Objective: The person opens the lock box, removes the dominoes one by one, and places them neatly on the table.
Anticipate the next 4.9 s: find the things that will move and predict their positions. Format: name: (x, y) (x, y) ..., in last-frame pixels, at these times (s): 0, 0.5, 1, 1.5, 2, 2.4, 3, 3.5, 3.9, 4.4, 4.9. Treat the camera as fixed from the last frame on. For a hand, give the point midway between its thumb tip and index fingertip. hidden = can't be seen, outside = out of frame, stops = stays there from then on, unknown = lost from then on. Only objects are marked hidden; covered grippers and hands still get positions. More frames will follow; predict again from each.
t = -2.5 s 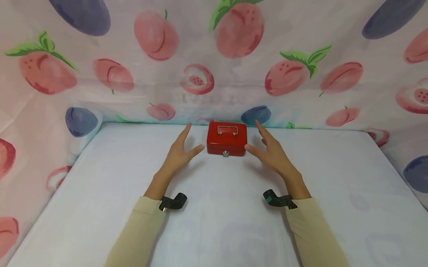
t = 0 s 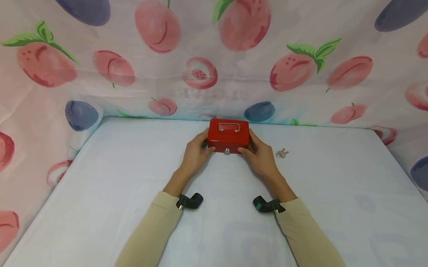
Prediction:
red metal lock box: (229, 136) (229, 136) (228, 136) (231, 136) (230, 140) (228, 145) (229, 151) (230, 156) (229, 160) (229, 162) (230, 164)
left hand: (213, 137) (213, 138) (212, 138) (214, 137) (213, 142) (211, 148) (212, 154) (213, 159) (212, 163) (212, 166) (212, 168)
right hand: (245, 139) (245, 139) (245, 139) (249, 139) (248, 144) (247, 148) (249, 156) (250, 160) (248, 164) (248, 166) (248, 167)

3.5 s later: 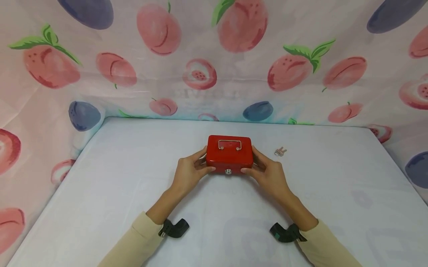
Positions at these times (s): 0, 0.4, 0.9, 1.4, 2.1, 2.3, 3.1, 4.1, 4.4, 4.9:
red metal lock box: (229, 154) (228, 158) (228, 160) stops
left hand: (213, 157) (212, 161) stops
right hand: (248, 158) (247, 161) (246, 164) (246, 165) (247, 168) (249, 168) (250, 168) stops

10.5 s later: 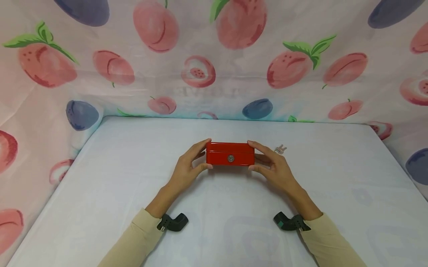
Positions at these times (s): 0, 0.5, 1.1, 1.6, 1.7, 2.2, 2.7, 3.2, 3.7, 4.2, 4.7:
right hand: (251, 156) (251, 156) (251, 155) (251, 155) (251, 154) (251, 153) (251, 151) (251, 152) (252, 154) (252, 154) (278, 140)

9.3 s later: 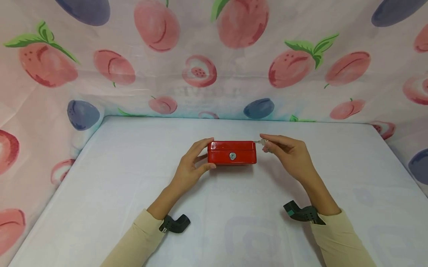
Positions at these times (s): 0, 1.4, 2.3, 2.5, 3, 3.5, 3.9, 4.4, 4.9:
small silver keys on a ring: (263, 144) (254, 152) (242, 156) (242, 157) (241, 158) (239, 159) stops
right hand: (265, 140) (256, 149) (242, 152) (242, 153) (239, 154) (236, 155) stops

